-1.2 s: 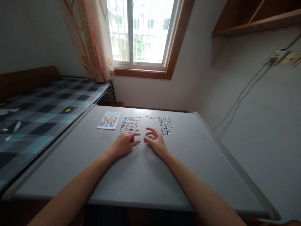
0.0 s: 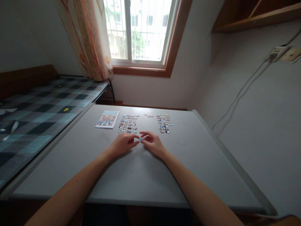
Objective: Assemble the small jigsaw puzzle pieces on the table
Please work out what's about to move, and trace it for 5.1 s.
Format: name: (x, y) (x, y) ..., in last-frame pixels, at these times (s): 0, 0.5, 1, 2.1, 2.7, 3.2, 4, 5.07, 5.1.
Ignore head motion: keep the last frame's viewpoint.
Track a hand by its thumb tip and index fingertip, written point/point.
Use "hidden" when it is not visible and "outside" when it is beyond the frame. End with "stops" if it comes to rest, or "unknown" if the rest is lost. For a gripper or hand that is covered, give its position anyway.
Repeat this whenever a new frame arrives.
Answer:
right hand: (141, 140)/(139, 134) (141, 140)/(140, 138) (141, 140)/(140, 139) (142, 140)/(142, 139) (142, 141)/(141, 140) (142, 141)/(142, 141) (142, 140)/(141, 139) stops

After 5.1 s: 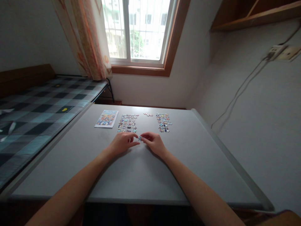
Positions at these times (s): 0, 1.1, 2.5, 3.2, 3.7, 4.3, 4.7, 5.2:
light blue puzzle piece: (140, 139) (173, 116) stops
right hand: (141, 138)/(140, 137) (174, 115)/(173, 115) (178, 122)/(173, 120) (176, 122)/(172, 121) (175, 122)/(172, 122) (175, 122)/(172, 122) (175, 122)/(172, 121) (168, 127)/(170, 127)

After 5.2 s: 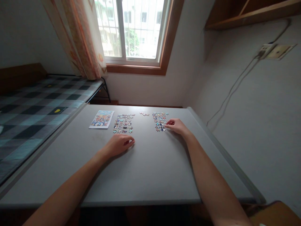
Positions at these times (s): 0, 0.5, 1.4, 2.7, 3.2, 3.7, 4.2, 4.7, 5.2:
white patterned puzzle piece: (164, 129) (164, 130) (169, 117) stops
dark blue puzzle piece: (162, 129) (162, 129) (162, 129) (168, 130) (170, 119) stops
right hand: (164, 126)/(166, 126) (162, 131)/(166, 131) (170, 117)/(170, 118) (171, 129)/(170, 132) (170, 121)/(170, 120) (171, 121)/(170, 119) (169, 121)/(170, 120) (169, 121)/(169, 119) (163, 126)/(158, 125)

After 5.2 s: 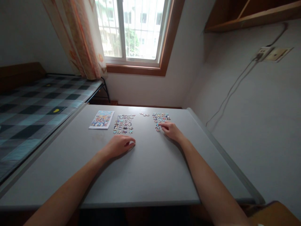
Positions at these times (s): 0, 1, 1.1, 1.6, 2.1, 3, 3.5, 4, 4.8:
multicolored puzzle piece: (159, 127) (170, 122) (169, 122) (169, 122) (170, 121) (170, 121) (170, 121) hidden hidden
pale multicolored puzzle piece: (159, 131) (159, 131) (159, 131) (159, 131) (159, 131) (158, 131) (162, 133) (171, 125) (170, 124)
right hand: (163, 127)/(158, 125) (173, 125)/(169, 123) (172, 125)/(168, 122) (168, 126)/(167, 124) (162, 135)/(158, 130) (158, 132)/(159, 131) (163, 134)/(163, 133) (173, 125)/(171, 125) (173, 125)/(171, 125)

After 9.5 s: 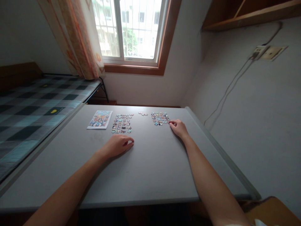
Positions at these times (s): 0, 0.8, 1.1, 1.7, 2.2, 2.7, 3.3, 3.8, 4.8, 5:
orange and white puzzle piece: (146, 115) (146, 115) (146, 115) (146, 115) (146, 115) (146, 114) (146, 115) (137, 121) (135, 138) (135, 139)
left hand: (133, 144)/(134, 143) (133, 144)/(134, 143) (132, 144)/(134, 143) (132, 144)/(134, 143) (132, 144)/(134, 143) (132, 144)/(134, 143) (132, 144)/(135, 143) (130, 138)/(132, 137) (132, 140)/(132, 140) (132, 140)/(132, 140)
right hand: (171, 124)/(169, 123) (171, 124)/(169, 123) (171, 123)/(169, 123) (171, 123)/(169, 120) (152, 115)/(152, 113) (145, 115)/(146, 114) (147, 116)/(147, 115) (138, 123)/(137, 122) (136, 138)/(135, 134) (136, 139)/(135, 135)

